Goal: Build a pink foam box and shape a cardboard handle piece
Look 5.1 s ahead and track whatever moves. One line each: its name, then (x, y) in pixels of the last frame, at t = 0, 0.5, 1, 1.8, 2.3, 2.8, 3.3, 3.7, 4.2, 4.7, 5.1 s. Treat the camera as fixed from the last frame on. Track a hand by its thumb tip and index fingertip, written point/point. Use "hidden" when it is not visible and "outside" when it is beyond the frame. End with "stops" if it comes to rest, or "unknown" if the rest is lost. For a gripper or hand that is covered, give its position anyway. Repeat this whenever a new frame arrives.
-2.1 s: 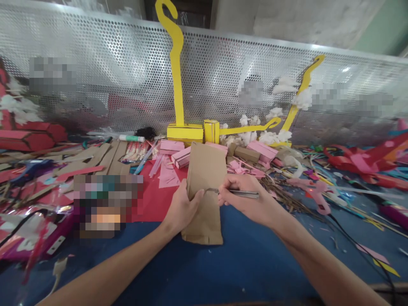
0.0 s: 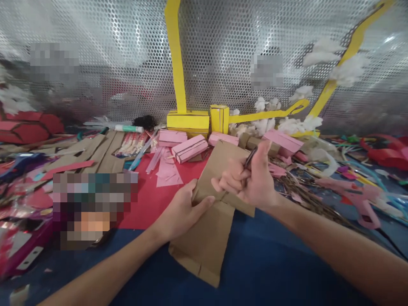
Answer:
thin metal craft knife: (241, 171) (241, 174) (243, 177) (241, 179) (245, 185) (241, 188) (265, 174) (252, 180) (251, 181) (245, 188) (246, 188)
left hand: (215, 198)/(211, 194) (214, 197)/(212, 195) (215, 197)/(213, 195) (217, 196)/(211, 197) (223, 198)/(219, 193) (225, 200)/(222, 194) (217, 198)/(216, 189) (219, 198)/(218, 189) (219, 198)/(218, 189) stops
right hand: (277, 134)/(248, 178) (272, 137)/(252, 177) (270, 144)/(250, 182) (267, 152)/(246, 188) (271, 158)/(250, 195) (272, 164)/(249, 199) (325, 120)/(275, 179) (291, 144)/(260, 187) (286, 145)/(259, 188) (283, 162)/(252, 197) (286, 163)/(252, 198)

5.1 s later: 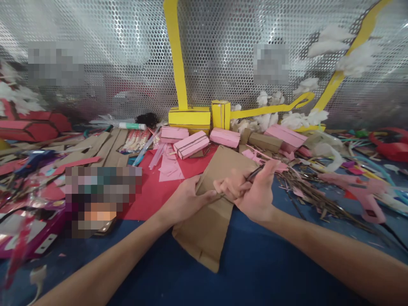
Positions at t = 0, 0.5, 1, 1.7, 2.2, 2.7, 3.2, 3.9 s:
thin metal craft knife: (243, 180) (240, 185) (240, 191) (235, 188) (233, 198) stops
left hand: (220, 192)/(216, 186) (220, 194)/(214, 191) (221, 197)/(212, 196) (219, 195)/(218, 190) (220, 199)/(216, 194) (219, 199)/(220, 190) (220, 196)/(220, 190) (219, 198)/(217, 194)
right hand: (281, 154)/(249, 191) (271, 158)/(249, 196) (265, 171)/(247, 201) (260, 165)/(243, 199) (257, 178)/(243, 207) (263, 170)/(244, 204) (257, 173)/(244, 204) (265, 179)/(244, 206)

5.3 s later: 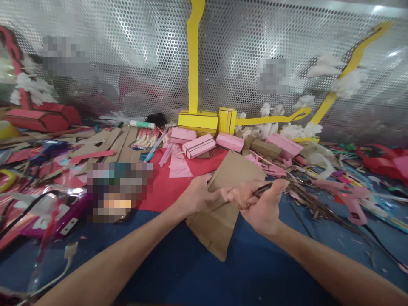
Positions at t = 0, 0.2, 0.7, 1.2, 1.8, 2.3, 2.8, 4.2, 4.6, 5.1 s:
brown cardboard piece: (225, 206) (224, 206) (223, 204) (224, 206) (226, 197) (226, 200) (224, 202) stops
thin metal craft knife: (250, 194) (250, 193) (248, 192) (246, 197) (261, 198) (265, 187) (258, 191) (256, 196) (251, 196) (248, 195)
left hand: (228, 194)/(224, 189) (227, 193)/(226, 185) (222, 192)/(219, 188) (223, 193)/(220, 188) (222, 191)/(216, 188) (224, 187)/(216, 185) (227, 189)/(219, 186) (225, 189)/(218, 187) (226, 188)/(219, 188) (224, 189)/(214, 188)
right hand: (287, 180)/(258, 204) (286, 176)/(257, 202) (289, 177)/(255, 203) (280, 182)/(255, 206) (310, 184)/(264, 207) (316, 165)/(272, 193) (304, 172)/(266, 202) (287, 170)/(265, 205) (278, 174)/(258, 206) (279, 176)/(253, 208)

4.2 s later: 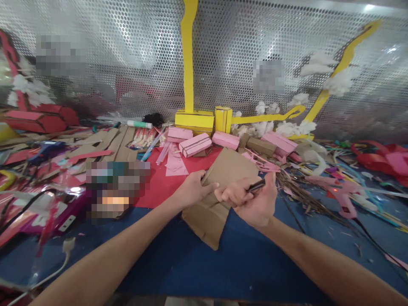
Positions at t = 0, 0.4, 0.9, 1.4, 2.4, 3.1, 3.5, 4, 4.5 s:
brown cardboard piece: (218, 200) (218, 199) (218, 199) (220, 199) (207, 132) (207, 136) (197, 134) (201, 134) (199, 137)
thin metal craft knife: (245, 190) (241, 191) (237, 189) (236, 195) (231, 194) (216, 189) (209, 188) (207, 183) (207, 186)
left hand: (219, 185)/(213, 184) (220, 185)/(213, 185) (218, 186)/(209, 185) (218, 187)/(209, 186) (198, 160)/(189, 152) (203, 178)/(198, 179) (199, 179)/(197, 177) stops
right hand: (272, 165)/(254, 199) (265, 168)/(248, 200) (265, 170)/(243, 202) (263, 179)/(241, 206) (245, 206)/(231, 182) (225, 205)/(216, 185) (226, 209)/(211, 189) (222, 202)/(208, 183) (225, 211)/(208, 188)

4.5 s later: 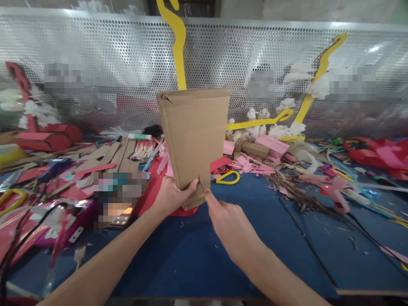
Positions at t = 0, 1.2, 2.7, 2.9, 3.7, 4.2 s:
right hand: (222, 213)/(206, 193) (210, 198)/(204, 194) (209, 198)/(203, 195) (210, 199)/(204, 194) (212, 205)/(207, 203) (210, 199)/(205, 199)

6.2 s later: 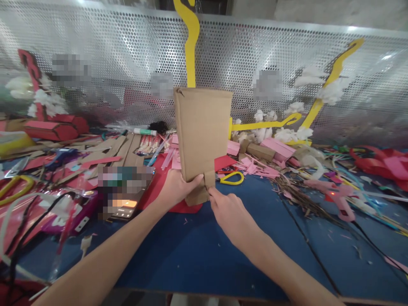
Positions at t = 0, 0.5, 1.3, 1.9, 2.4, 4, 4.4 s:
thin metal craft knife: (207, 189) (209, 195) (206, 191) (207, 194) (210, 198) (210, 189) (209, 188)
left hand: (200, 178)/(193, 182) (201, 176)/(195, 178) (200, 179)/(198, 173) (200, 176)/(195, 179) (201, 174)/(197, 175) (206, 186)/(207, 182) (207, 187)/(206, 185)
right hand: (215, 200)/(210, 199) (216, 206)/(211, 201) (212, 198)/(207, 195) (222, 208)/(212, 205) (220, 211)/(213, 201) (220, 201)/(214, 195) (217, 197)/(212, 195)

